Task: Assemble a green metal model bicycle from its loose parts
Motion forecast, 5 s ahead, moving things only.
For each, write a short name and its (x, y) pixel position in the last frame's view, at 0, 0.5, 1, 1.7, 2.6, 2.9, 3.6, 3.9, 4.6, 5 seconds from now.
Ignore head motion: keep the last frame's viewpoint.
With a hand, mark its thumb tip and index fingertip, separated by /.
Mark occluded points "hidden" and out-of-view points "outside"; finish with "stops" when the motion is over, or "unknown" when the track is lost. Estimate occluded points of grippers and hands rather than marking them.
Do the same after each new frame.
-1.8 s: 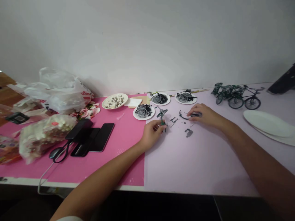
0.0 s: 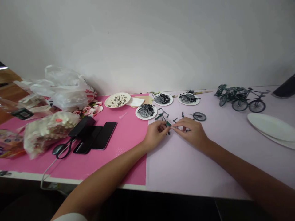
curved dark mudguard: (183, 115) (183, 115) (183, 115) (184, 116) (175, 120) (174, 121) (176, 119) (177, 117) (177, 116) (173, 117)
left hand: (170, 127)/(168, 127) (170, 128)/(169, 127) (171, 129)/(171, 129) (168, 126)/(168, 128) (167, 121)/(166, 122) (168, 123)/(168, 122) (168, 125)/(169, 123) (167, 125)/(169, 123) (169, 124)/(169, 123) (166, 121)/(166, 121)
right hand: (174, 128)/(172, 128) (174, 128)/(173, 130) (173, 129)/(173, 132) (186, 118)/(187, 116) (175, 127)/(172, 126) (173, 129)/(172, 129) (176, 126)/(176, 127) (176, 123)/(177, 125) (178, 120)/(173, 121) (179, 120)/(174, 122)

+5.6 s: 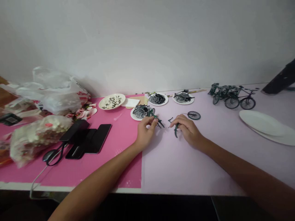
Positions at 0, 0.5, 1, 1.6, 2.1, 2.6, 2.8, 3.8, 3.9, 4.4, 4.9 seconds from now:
curved dark mudguard: (176, 130) (171, 130) (172, 128) (173, 129) (173, 129) (173, 130) (172, 130) (170, 126) (170, 126) (168, 128) (169, 125)
left hand: (157, 119)/(158, 121) (161, 118)/(160, 123) (163, 119)/(163, 124) (162, 119)/(162, 123) (162, 119)/(162, 123) (160, 117)/(160, 123) (162, 118)/(160, 123) (162, 121)/(162, 122) (163, 121)/(162, 122) (164, 124)/(164, 124) (164, 123)/(163, 124)
right hand: (178, 125)/(171, 129) (161, 131)/(163, 128) (166, 126)/(165, 127) (166, 126)/(166, 128) (166, 126)/(166, 129) (165, 128)/(165, 129) (164, 129)/(165, 130) (171, 126)/(168, 126) (169, 127)/(168, 127) (167, 128)/(166, 128) (169, 125)/(165, 125)

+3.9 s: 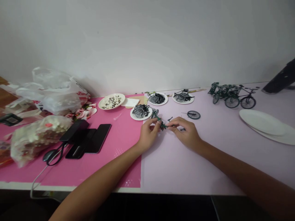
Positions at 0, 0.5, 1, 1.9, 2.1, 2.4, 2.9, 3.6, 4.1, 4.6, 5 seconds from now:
curved dark mudguard: (169, 126) (168, 128) (168, 125) (171, 128) (169, 126) (168, 128) (166, 130) (160, 131) (157, 127) (154, 126) (154, 125)
right hand: (168, 127)/(167, 127) (166, 128)/(165, 128) (168, 125)/(164, 125) (167, 126)/(165, 128) (166, 127)/(165, 127) (165, 130)/(165, 124) (163, 136)/(161, 126) (163, 136)/(160, 126) (190, 111)/(188, 109) (190, 110)/(189, 111) (176, 117)/(174, 115)

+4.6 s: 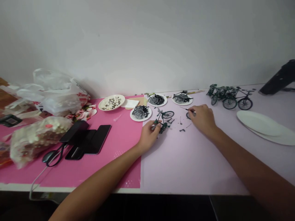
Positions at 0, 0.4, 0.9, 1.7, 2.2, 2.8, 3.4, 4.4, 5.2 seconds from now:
left hand: (162, 124)/(161, 122) (161, 124)/(162, 123) (161, 124)/(162, 123) (161, 125)/(163, 124) (161, 125)/(163, 123) (162, 125)/(163, 125) (163, 126)/(164, 127) (164, 128)/(166, 126) (164, 128)/(166, 124)
right hand: (189, 112)/(188, 112) (176, 118)/(173, 116) (171, 124)/(167, 124) (170, 125)/(167, 124) (171, 125)/(169, 125) (170, 124)/(169, 127) (170, 127)/(170, 125) (170, 124)/(174, 132) (170, 123)/(176, 132)

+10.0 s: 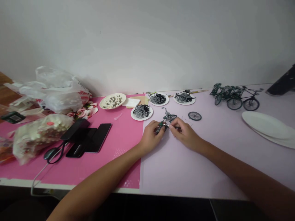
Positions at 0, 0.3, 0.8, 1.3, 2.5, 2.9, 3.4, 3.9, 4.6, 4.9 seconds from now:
right hand: (169, 126)/(172, 129) (169, 126)/(175, 132) (169, 126)/(173, 128) (170, 127)/(173, 129) (169, 128)/(171, 130) (169, 128)/(171, 131) (169, 129)/(171, 132) (168, 129)/(171, 134) stops

